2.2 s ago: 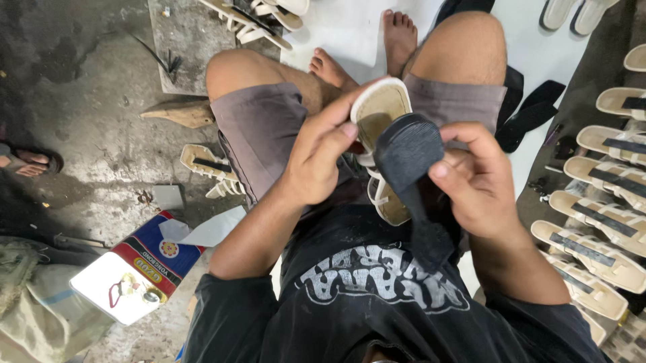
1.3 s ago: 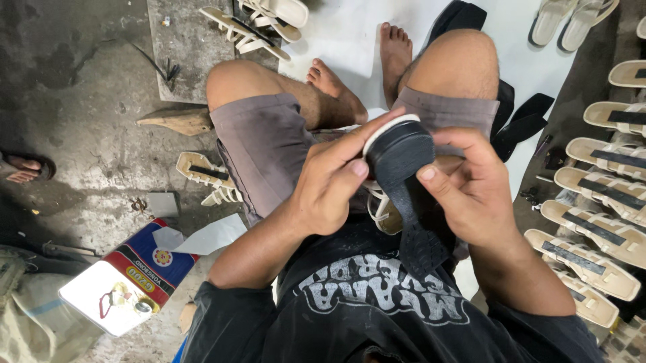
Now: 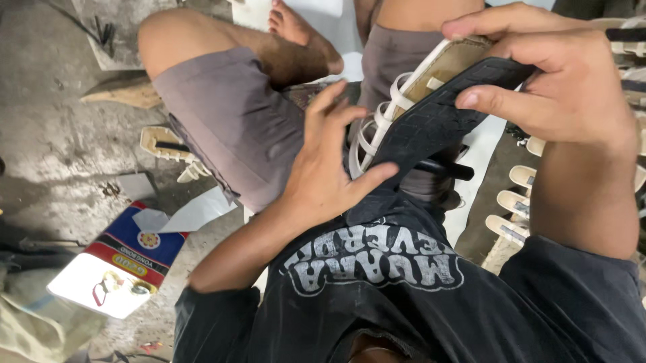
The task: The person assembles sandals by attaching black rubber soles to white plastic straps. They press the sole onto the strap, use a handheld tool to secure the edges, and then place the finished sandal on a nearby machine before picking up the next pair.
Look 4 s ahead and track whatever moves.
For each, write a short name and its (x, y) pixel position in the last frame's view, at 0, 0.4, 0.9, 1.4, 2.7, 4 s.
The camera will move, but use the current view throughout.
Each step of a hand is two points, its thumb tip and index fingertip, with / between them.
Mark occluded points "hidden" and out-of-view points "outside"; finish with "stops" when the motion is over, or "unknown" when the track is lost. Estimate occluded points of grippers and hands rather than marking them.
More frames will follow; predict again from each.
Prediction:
white strappy sandal: (399, 103) (394, 100) (411, 102) (410, 112) (348, 140) (378, 110)
black rubber sole: (429, 123) (419, 124) (437, 120) (405, 150) (349, 113) (397, 97)
left hand: (388, 171)/(356, 111) (393, 149)/(360, 141) (406, 153)/(369, 140) (407, 135)/(405, 96) (255, 102)/(241, 83) (413, 115)/(409, 86)
right hand: (466, 100)/(482, 78) (444, 97)/(456, 74) (476, 72)/(482, 61) (420, 121)/(439, 105) (418, 137)/(429, 102) (450, 119)/(440, 89)

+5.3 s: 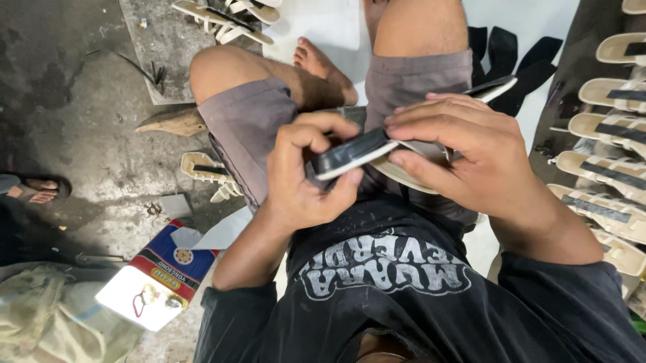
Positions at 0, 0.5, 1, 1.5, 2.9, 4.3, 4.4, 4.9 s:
white strappy sandal: (399, 156) (404, 176) (405, 84) (357, 54) (323, 138) (363, 134) (365, 132) (367, 138)
black-handled hammer: (437, 176) (437, 176) (437, 176) (437, 176) (437, 176) (463, 167) (452, 169) (430, 179)
left hand: (361, 166)/(326, 140) (381, 157)/(368, 137) (292, 101)/(316, 82) (365, 118)/(334, 76) (265, 141)/(282, 88) (368, 177)/(352, 83) (371, 180)/(355, 82) (375, 184)/(357, 88)
right hand: (392, 159)/(396, 132) (386, 161)/(395, 147) (414, 211)/(422, 184) (381, 103)/(375, 80) (364, 159)/(357, 156) (429, 168)/(439, 134) (420, 176)/(417, 154) (397, 186)/(397, 175)

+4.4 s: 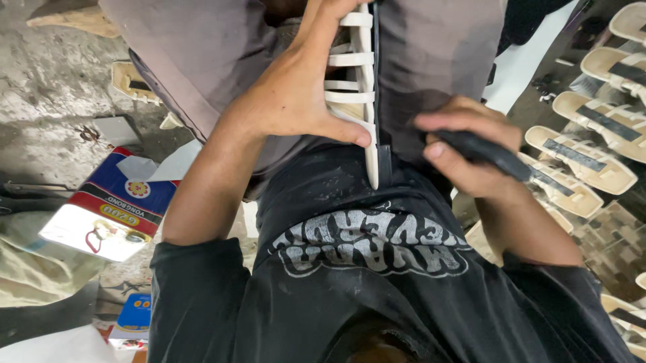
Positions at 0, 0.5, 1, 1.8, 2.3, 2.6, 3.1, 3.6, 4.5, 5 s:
white strappy sandal: (361, 83) (362, 89) (363, 90) (373, 94) (379, 92) (376, 105) (383, 105) (389, 105) (395, 108) (392, 110)
black rubber sole: (378, 89) (380, 94) (383, 91) (396, 96) (403, 93) (403, 104) (411, 102) (417, 101) (428, 100) (421, 106)
black-handled hammer: (472, 148) (444, 168) (451, 150) (460, 131) (464, 134) (469, 145) (481, 142) (484, 146) (495, 143) (484, 146)
left hand: (362, 146)/(355, 4) (365, 149)/(354, 13) (360, 149)/(368, 24) (383, 131)/(397, 36) (382, 142)/(394, 30) (381, 138)/(400, 31) (384, 145)/(406, 26) (397, 157)/(403, 11) (391, 139)/(420, 21) (388, 154)/(410, 23)
right hand: (424, 146)/(424, 117) (394, 157)/(396, 143) (405, 150)/(402, 138) (408, 142)/(405, 129) (418, 148)/(415, 136) (424, 159)/(422, 144) (426, 163)/(427, 149) (426, 156)/(424, 140) (445, 161)/(443, 146) (433, 169)/(433, 155)

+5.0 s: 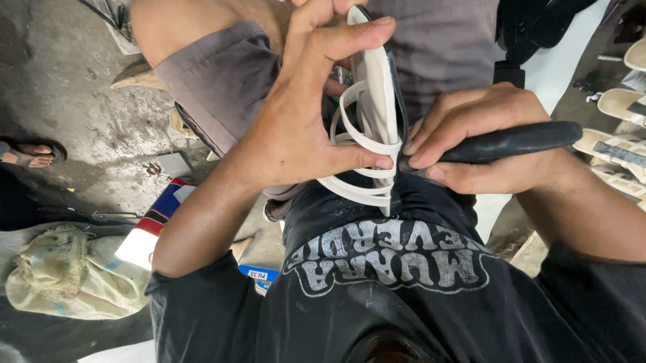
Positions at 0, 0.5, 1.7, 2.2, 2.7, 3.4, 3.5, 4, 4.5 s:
white strappy sandal: (373, 123) (373, 119) (362, 111) (357, 112) (358, 137) (363, 146) (358, 146) (338, 116) (340, 113)
black rubber sole: (401, 116) (395, 111) (386, 98) (376, 99) (381, 115) (384, 147) (375, 150) (359, 110) (360, 107)
black-handled hammer: (490, 145) (510, 141) (477, 135) (477, 145) (486, 158) (465, 162) (453, 160) (448, 170) (456, 169)
left hand: (382, 164)/(369, 46) (372, 158)/(361, 44) (377, 134)/(371, 73) (371, 136)/(367, 86) (381, 168)/(390, 132) (376, 183)/(397, 106) (376, 184)/(394, 106) (378, 188)/(400, 151) (385, 198)/(409, 162)
right hand: (429, 175)/(425, 161) (441, 157)/(438, 144) (418, 142)/(415, 127) (411, 148)/(410, 128) (428, 170)/(422, 154) (412, 179)/(408, 167) (405, 177)/(399, 167) (402, 183)/(400, 176) (410, 192)/(403, 184)

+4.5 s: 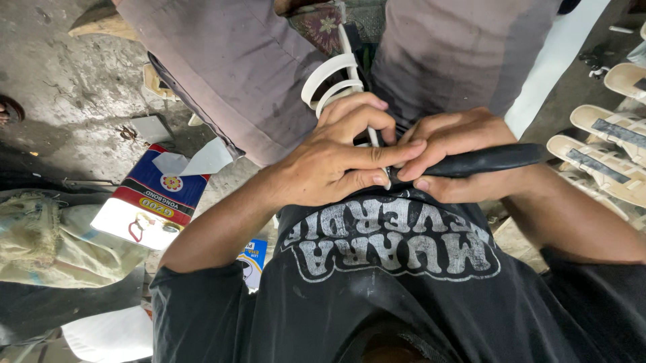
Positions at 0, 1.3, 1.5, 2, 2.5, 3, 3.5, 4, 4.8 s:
white strappy sandal: (343, 91) (361, 88) (340, 93) (340, 90) (376, 102) (387, 105) (385, 104) (386, 101) (387, 131)
black rubber sole: (367, 86) (382, 82) (361, 89) (373, 98) (401, 106) (409, 107) (407, 109) (410, 107) (414, 128)
black-handled hammer: (469, 161) (467, 160) (461, 188) (449, 212) (484, 195) (488, 197) (487, 171) (495, 153) (495, 176)
left hand: (388, 189)/(418, 152) (388, 194)/(392, 92) (388, 164)/(382, 92) (344, 133)/(235, 46) (376, 159)/(378, 5) (392, 193)/(394, 12) (391, 181)/(393, 25) (389, 155)/(394, 27) (389, 186)/(421, 94)
right hand: (417, 183)/(410, 175) (411, 171)/(410, 153) (403, 176)/(412, 143) (400, 170)/(412, 160) (433, 205)/(435, 188) (426, 205)/(433, 193) (431, 189)/(432, 175) (440, 180)/(439, 166) (432, 207)/(432, 195)

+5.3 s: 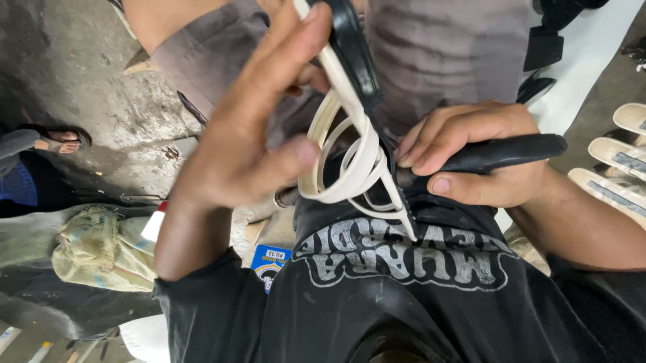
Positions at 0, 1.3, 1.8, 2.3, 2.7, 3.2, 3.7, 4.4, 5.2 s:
white strappy sandal: (355, 146) (362, 166) (356, 158) (354, 155) (357, 165) (352, 155) (444, 24) (432, 31) outside
black rubber sole: (382, 131) (390, 157) (382, 149) (381, 151) (386, 162) (381, 142) (459, 137) (536, 132) hidden
black-handled hammer: (482, 156) (479, 148) (480, 136) (486, 137) (480, 139) (461, 142) (458, 147) stops
left hand: (323, 155)/(307, 43) (374, 170)/(359, 79) (362, 146)/(343, 52) (348, 140)/(334, 60) (361, 156)/(358, 83) (360, 152)/(342, 44) (393, 65)/outside (371, 24)/outside outside
right hand: (430, 182)/(424, 168) (407, 187)/(401, 175) (400, 162)/(400, 148) (399, 153)/(400, 133) (403, 167)/(399, 150) (428, 131)/(414, 87) (546, 73)/(555, 11) (476, 44)/(458, 41) (427, 57)/(411, 55)

